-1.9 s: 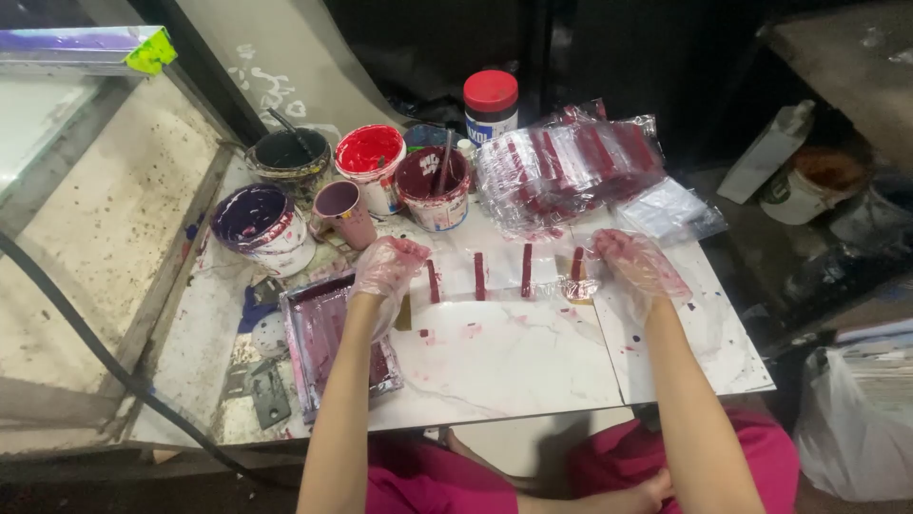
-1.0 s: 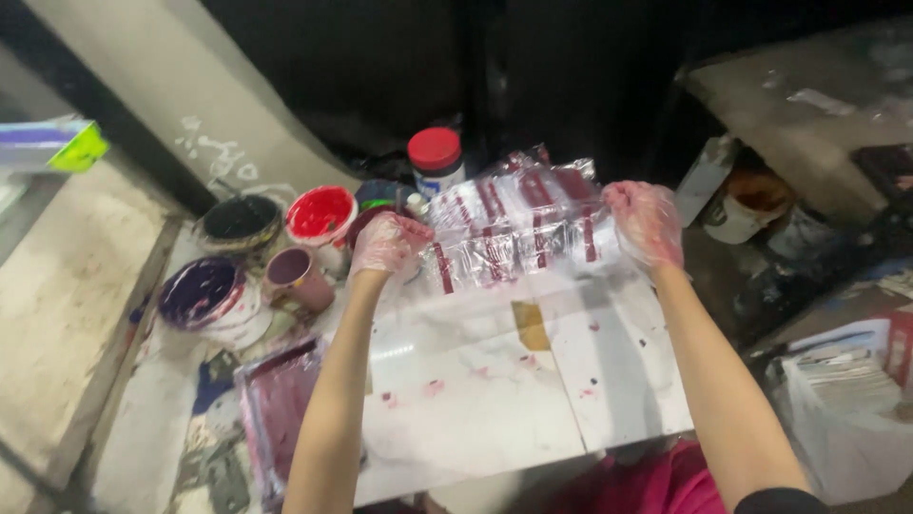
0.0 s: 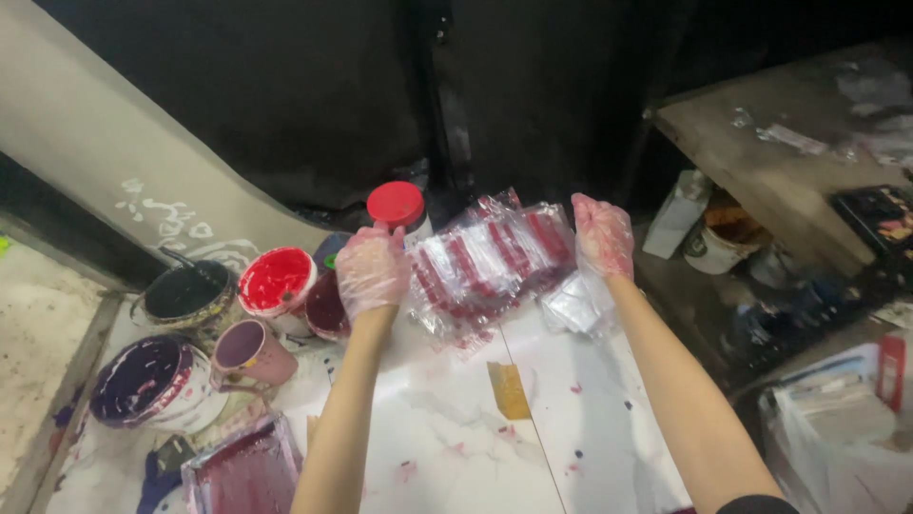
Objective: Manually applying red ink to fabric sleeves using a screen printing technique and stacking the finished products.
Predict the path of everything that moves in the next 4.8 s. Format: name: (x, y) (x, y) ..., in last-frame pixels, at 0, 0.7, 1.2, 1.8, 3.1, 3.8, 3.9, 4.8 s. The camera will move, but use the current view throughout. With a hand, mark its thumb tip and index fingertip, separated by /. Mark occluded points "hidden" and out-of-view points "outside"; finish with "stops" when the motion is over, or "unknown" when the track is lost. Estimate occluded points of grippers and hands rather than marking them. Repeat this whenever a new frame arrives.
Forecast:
blank clear plastic sleeve: hidden hidden hidden (499, 416) (495, 391) (493, 399) stops
folded clear plastic sleeves: hidden hidden (601, 330) (541, 438) stops
left hand: (399, 229)/(385, 238) (493, 363)/(488, 346) (506, 425)/(504, 407) (478, 426)/(482, 410) (339, 401)/(343, 398) (503, 429)/(475, 408) (473, 428)/(471, 427) (465, 424)/(466, 414)
right hand: (578, 201)/(574, 199) (583, 325)/(580, 320) (610, 347)/(601, 338) (475, 439)/(480, 435) (515, 388)/(519, 386) (533, 421)/(523, 411) (536, 422)/(522, 411) (508, 441)/(488, 426)

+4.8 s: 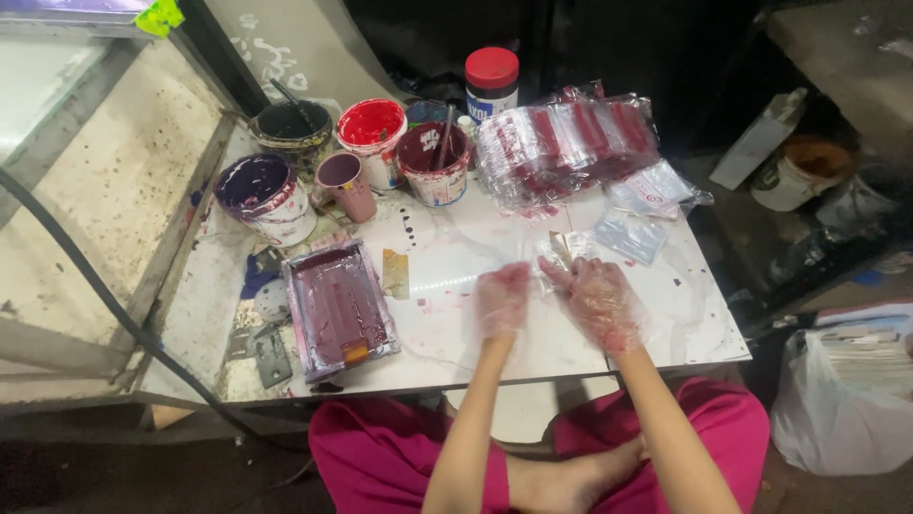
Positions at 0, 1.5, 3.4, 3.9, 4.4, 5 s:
blank clear plastic sleeve: (556, 260) (486, 264) (467, 261) stops
ink-covered screen printing frame: (340, 308) (340, 308) (340, 308) (346, 301) (541, 264) (559, 257)
small orange squeegee: (355, 353) (355, 353) (355, 353) (368, 349) (554, 317) (569, 304)
left hand: (524, 275)/(525, 270) (396, 279)/(394, 293) (306, 339)/(309, 340) (327, 323)/(325, 330) (502, 283)/(498, 290) (535, 304)/(522, 279)
right hand: (564, 289)/(546, 277) (557, 281)/(560, 279) (426, 316)/(428, 305) (373, 363)/(368, 349) (562, 339)/(556, 305) (599, 321)/(582, 290)

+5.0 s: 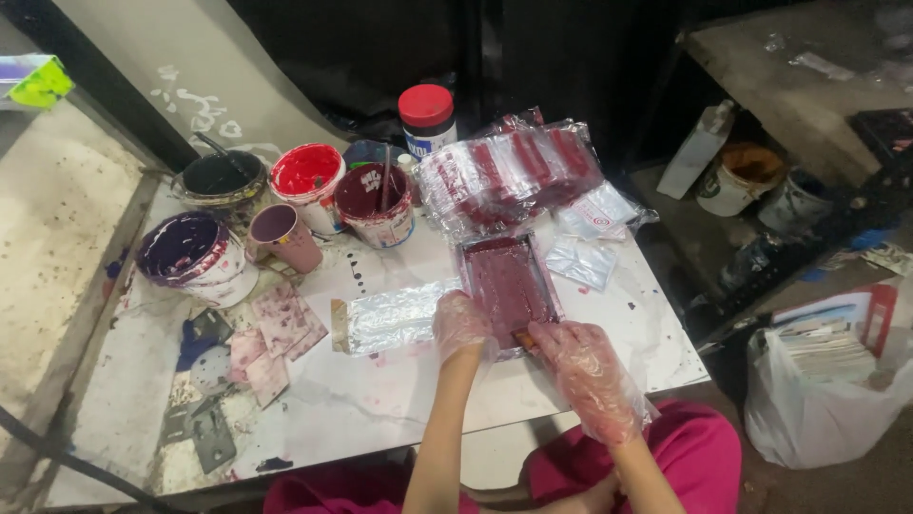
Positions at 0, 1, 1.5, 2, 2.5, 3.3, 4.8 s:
small orange squeegee: (525, 338) (528, 339) (528, 339) (528, 339) (524, 338) (521, 317) (520, 270)
left hand: (491, 342)/(475, 317) (478, 313)/(472, 318) (478, 315)/(471, 318) (478, 316)/(472, 318) (471, 311)/(471, 320) (499, 355)/(471, 291) (490, 287)/(470, 289)
right hand: (555, 356)/(533, 326) (567, 292)/(569, 281) (585, 273)/(589, 278) (560, 309)/(555, 307) (524, 351)/(523, 344) (520, 321)/(515, 323) (523, 264)/(505, 268)

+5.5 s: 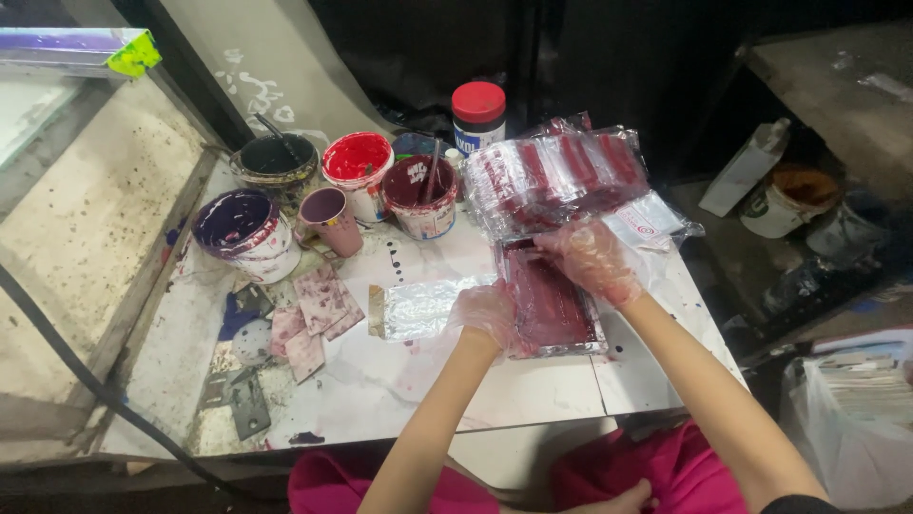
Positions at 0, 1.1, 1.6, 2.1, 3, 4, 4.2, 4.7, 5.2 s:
small orange squeegee: (536, 253) (572, 287) (583, 306) (593, 315) (547, 255) (571, 250) (565, 252) (560, 250) (543, 249)
left hand: (531, 294)/(509, 301) (539, 354)/(514, 285) (542, 334)/(513, 293) (545, 346)/(517, 281) (548, 315)/(516, 281) (538, 287)/(517, 284) (534, 284)/(516, 285) (536, 284)/(519, 283) (529, 285)/(513, 278)
right hand: (553, 259)/(539, 251) (594, 295)/(589, 290) (612, 291)/(634, 297) (590, 318)/(609, 323) (552, 254)/(545, 251) (577, 253)/(571, 246) (573, 251)/(567, 244) (565, 250)/(555, 246) (549, 253)/(540, 251)

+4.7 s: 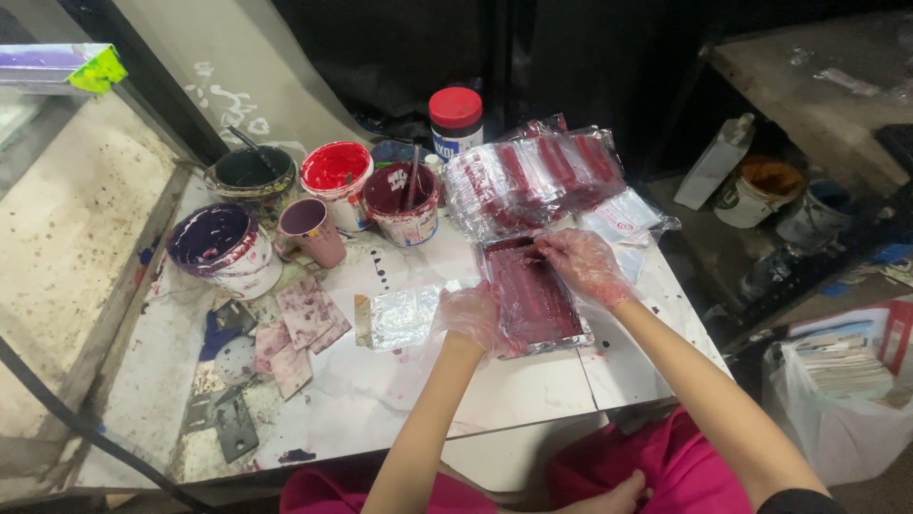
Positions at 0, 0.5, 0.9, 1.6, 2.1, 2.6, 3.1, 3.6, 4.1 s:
small orange squeegee: (539, 250) (523, 251) (519, 257) (535, 319) (520, 267) (534, 310) (524, 278) (534, 286) (529, 301)
left hand: (517, 285)/(500, 285) (510, 286)/(494, 280) (507, 287)/(491, 283) (505, 288)/(489, 290) (503, 282)/(494, 295) (496, 306)/(491, 299) (493, 304)/(491, 300) (497, 306)/(495, 308) (494, 310)/(492, 308)
right hand: (544, 250)/(534, 247) (529, 254)/(520, 252) (521, 256)/(512, 259) (531, 308)/(525, 317) (520, 266)/(521, 268) (533, 300)/(540, 305) (527, 276)/(519, 286) (531, 278)/(530, 279) (528, 293)/(530, 303)

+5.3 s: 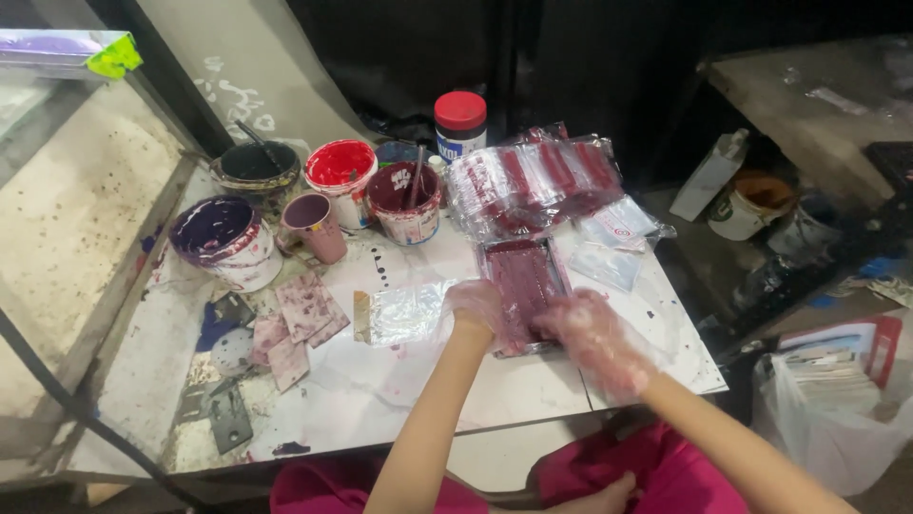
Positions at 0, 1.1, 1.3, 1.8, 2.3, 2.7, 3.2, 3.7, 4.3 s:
small orange squeegee: (542, 330) (544, 291) (526, 260) (537, 329) (513, 260) (533, 326) (519, 255) (538, 334) (527, 275)
right hand: (547, 321)/(540, 324) (537, 281)/(548, 280) (522, 257)/(521, 251) (542, 322)/(549, 332) (506, 260)/(510, 262) (549, 321)/(546, 330) (515, 257)/(516, 258) (559, 329)/(547, 330) (522, 275)/(523, 282)

